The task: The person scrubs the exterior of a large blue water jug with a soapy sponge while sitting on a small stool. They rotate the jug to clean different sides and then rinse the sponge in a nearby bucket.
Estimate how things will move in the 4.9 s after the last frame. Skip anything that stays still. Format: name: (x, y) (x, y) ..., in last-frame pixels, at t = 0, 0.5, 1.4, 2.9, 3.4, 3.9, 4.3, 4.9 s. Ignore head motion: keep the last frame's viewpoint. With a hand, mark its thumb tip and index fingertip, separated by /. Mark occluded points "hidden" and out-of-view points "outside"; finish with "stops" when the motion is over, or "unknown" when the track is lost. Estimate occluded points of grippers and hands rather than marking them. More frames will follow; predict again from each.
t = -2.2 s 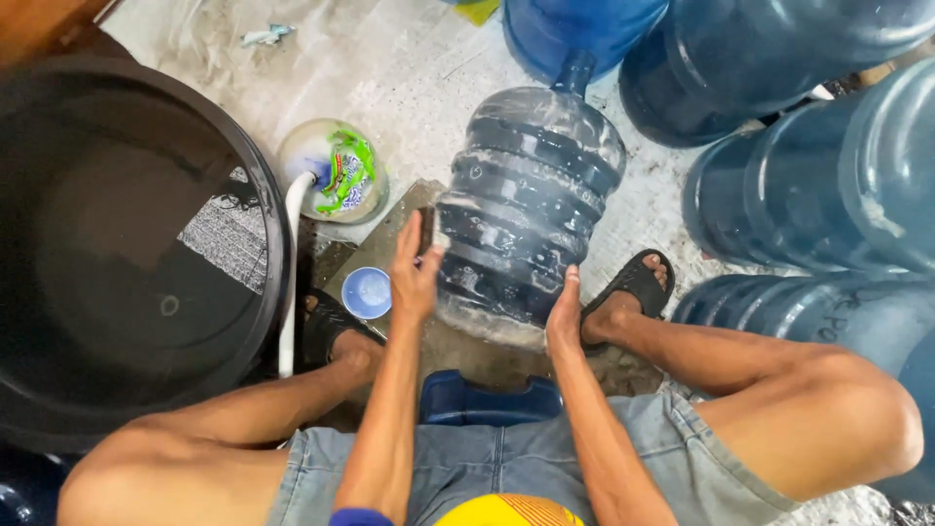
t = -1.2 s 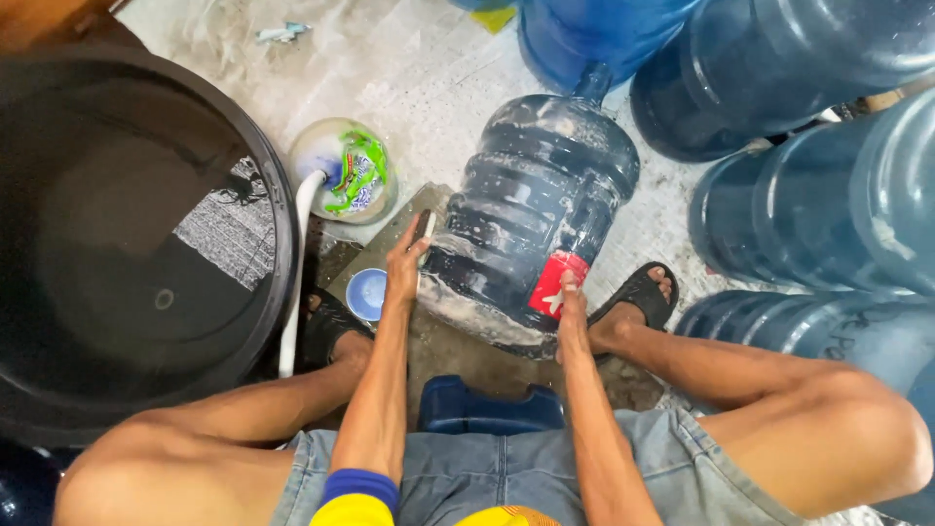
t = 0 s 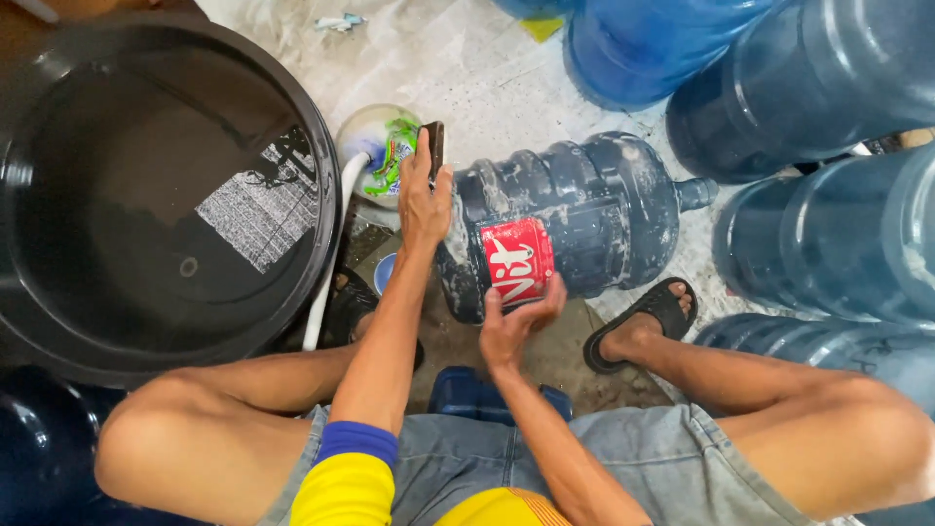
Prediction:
large blue water jug with red label: (562, 222) (559, 211) (566, 221) (566, 229) (565, 245) (547, 249) (572, 245) (555, 245)
dark and white scrubbing sponge: (432, 150) (452, 275) (449, 252) (442, 280) (443, 213) (417, 262) (443, 255) (466, 279)
left hand: (443, 169)/(422, 130) (479, 288)/(443, 264) (470, 257)/(434, 223) (470, 281)/(429, 257) (472, 227)/(433, 178) (450, 267)/(403, 229) (478, 275)/(430, 222) (494, 283)/(478, 248)
right hand: (490, 293)/(556, 279) (475, 174)/(496, 156) (488, 183)/(502, 166) (539, 170)/(534, 158) (707, 243)/(742, 227) (690, 261)/(682, 269) (708, 223)/(706, 219) (510, 242)/(503, 214)

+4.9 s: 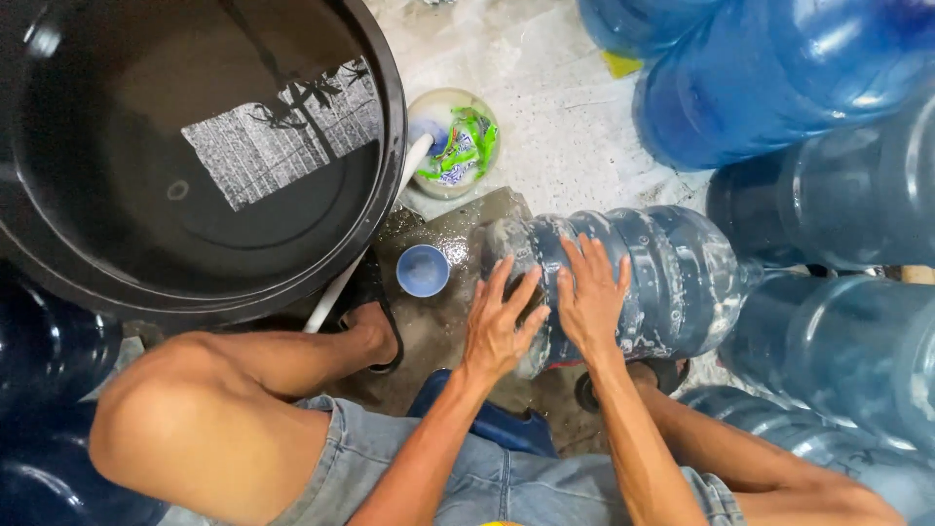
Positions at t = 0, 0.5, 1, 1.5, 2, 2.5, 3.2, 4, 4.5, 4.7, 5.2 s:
large blue water jug with red label: (614, 286) (596, 302) (611, 297) (596, 281) (631, 245) (640, 236) (641, 302) (633, 262) (638, 275) (641, 283) (652, 276)
dark and white scrubbing sponge: (519, 297) (486, 247) (507, 241) (495, 234) (556, 208) (563, 229) (526, 226) (596, 293) (511, 242) (502, 262) (632, 286)
left hand: (546, 309)/(538, 269) (483, 243)/(482, 239) (512, 238)/(500, 210) (496, 227)/(491, 214) (579, 222)/(576, 184) (575, 243)/(580, 208) (546, 214)/(548, 206) (597, 320)/(611, 257) (529, 245)/(531, 227) (504, 253)/(512, 261) (630, 313)/(656, 261)
right hand: (563, 270)/(563, 240) (571, 329)/(569, 304) (575, 300)/(576, 276) (579, 264)/(576, 241) (589, 175)/(576, 169) (589, 167)/(571, 160) (600, 334)/(603, 303) (656, 319)/(680, 326) (605, 316)/(695, 324) (618, 334)/(700, 338) (618, 326)/(700, 330)

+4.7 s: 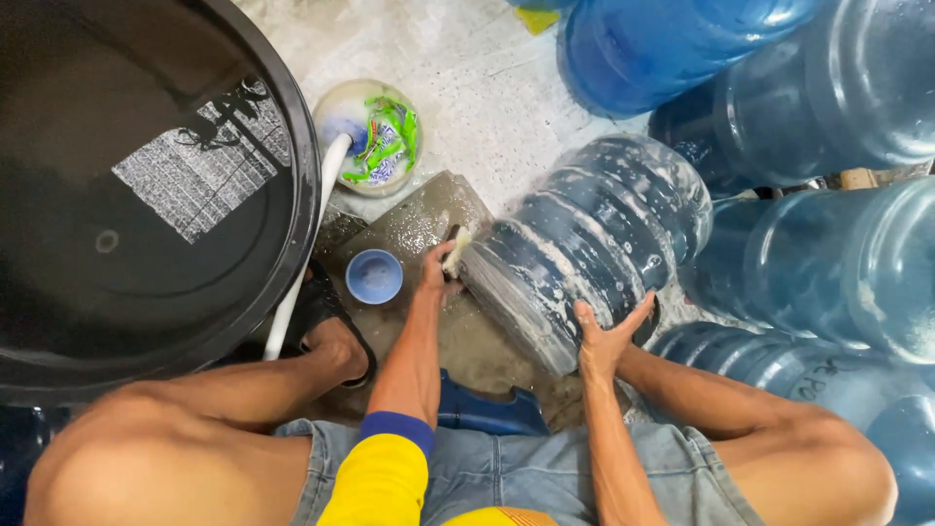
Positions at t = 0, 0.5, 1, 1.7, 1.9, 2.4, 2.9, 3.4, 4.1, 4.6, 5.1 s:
large blue water jug with red label: (589, 248) (596, 240) (594, 225) (580, 239) (584, 259) (581, 266) (607, 225) (603, 185) (640, 186) (614, 202) (596, 197)
dark and white scrubbing sponge: (454, 251) (575, 257) (557, 221) (546, 254) (494, 286) (461, 249) (492, 243) (575, 277) (609, 94) (576, 178) (480, 227)
left hand: (454, 242)/(465, 247) (577, 285)/(593, 227) (562, 240)/(558, 185) (550, 283)/(554, 246) (488, 312)/(502, 282) (467, 274)/(446, 237) (509, 265)/(473, 232) (601, 294)/(568, 252) (618, 123)/(620, 41) (590, 209)/(587, 137) (506, 238)/(440, 193)
right hand: (575, 304)/(654, 291) (572, 297)/(652, 284) (575, 275)/(629, 263) (710, 174)/(691, 191) (742, 211)/(710, 239) (746, 176)/(763, 162) (729, 171)/(765, 149) (726, 128)/(767, 116) (775, 161)/(804, 155) (698, 176)/(740, 158) (636, 139)/(672, 115)

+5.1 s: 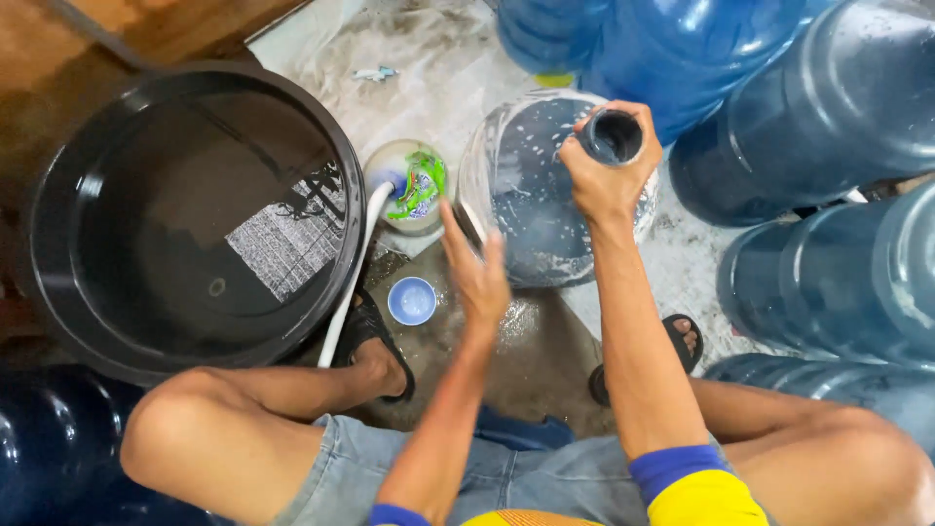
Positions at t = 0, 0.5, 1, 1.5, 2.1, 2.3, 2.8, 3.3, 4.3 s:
large blue water jug with red label: (555, 190) (530, 168) (528, 175) (536, 172) (547, 171) (554, 164) (563, 168) (562, 166) (555, 166)
dark and white scrubbing sponge: (470, 226) (528, 252) (447, 171) (426, 183) (521, 203) (515, 210) (571, 243) (591, 240) (536, 278)
left hand: (491, 233)/(439, 202) (542, 270)/(534, 225) (463, 180)/(432, 144) (428, 183)/(404, 168) (530, 222)/(528, 178) (495, 210)/(527, 172) (589, 143)/(585, 119) (585, 125)/(571, 105) (588, 125)/(562, 110)
right hand: (574, 138)/(595, 114) (521, 116)/(544, 93) (517, 125)/(540, 98) (527, 114)/(543, 94) (532, 128)/(561, 88) (506, 231)/(527, 171) (522, 269)/(587, 203) (538, 255)/(594, 216) (490, 273)/(554, 274)

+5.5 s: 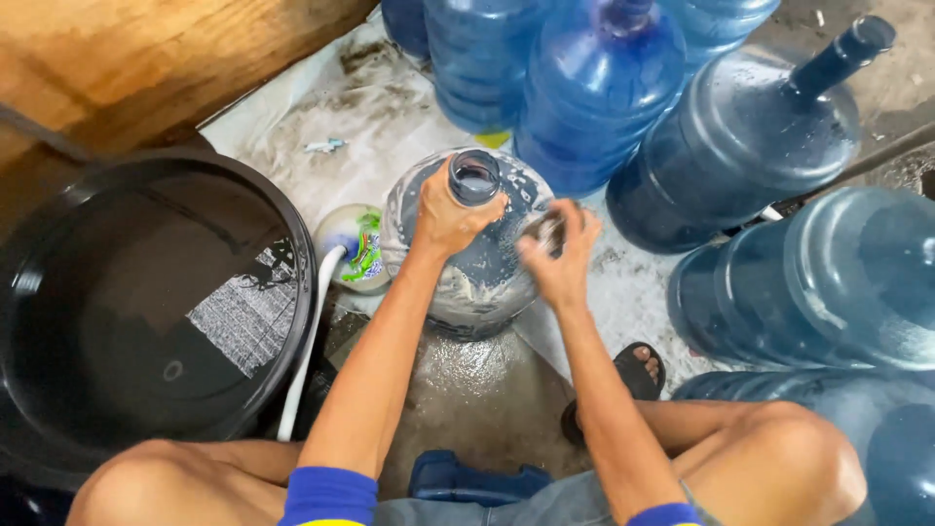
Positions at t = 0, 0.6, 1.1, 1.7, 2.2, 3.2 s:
large blue water jug with red label: (467, 241) (474, 250) (471, 244) (469, 233) (485, 232) (489, 240)
dark and white scrubbing sponge: (544, 234) (515, 268) (507, 283) (523, 286) (538, 266) (547, 243)
left hand: (505, 198)/(483, 174) (502, 198)/(477, 179) (513, 201)/(486, 178) (530, 187)/(509, 163) (549, 200)/(541, 173) (533, 208)/(528, 191)
right hand: (517, 245)/(550, 206) (467, 288)/(513, 240) (459, 304)/(507, 258) (477, 313)/(522, 256) (499, 289)/(539, 233) (506, 258)/(537, 224)

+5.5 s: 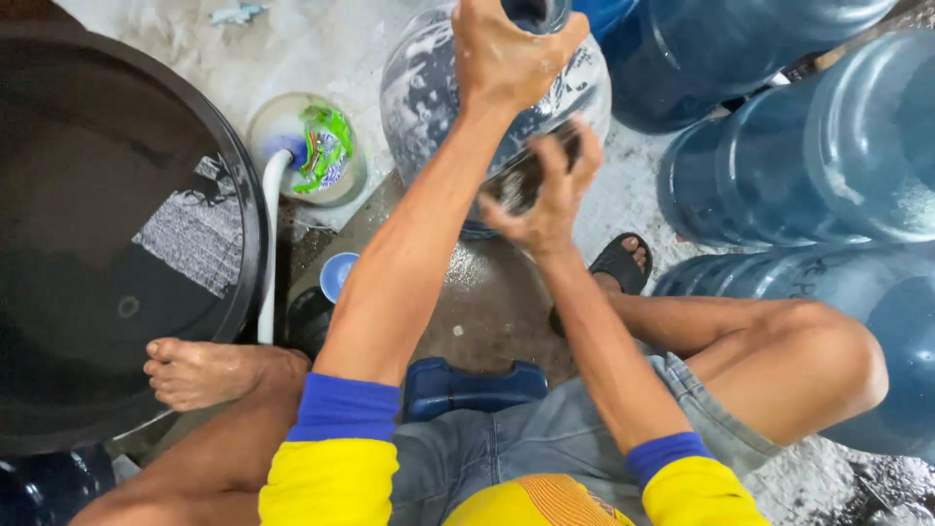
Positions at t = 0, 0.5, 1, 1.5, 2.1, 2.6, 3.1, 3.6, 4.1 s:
large blue water jug with red label: hidden (477, 111) (470, 114) (475, 102) (461, 113) (484, 82) (506, 82) (490, 92) (490, 106)
dark and white scrubbing sponge: (532, 175) (484, 214) (555, 200) (591, 105) (566, 154) (528, 205) (532, 207) (589, 117) (497, 282)
right hand: (483, 183)/(529, 140) (445, 212)/(508, 194) (537, 206)/(570, 190) (586, 113)/(594, 89) (515, 172)/(555, 135) (508, 207)/(550, 191) (505, 212)/(550, 197) (545, 124)/(601, 88) (484, 271)/(520, 261)

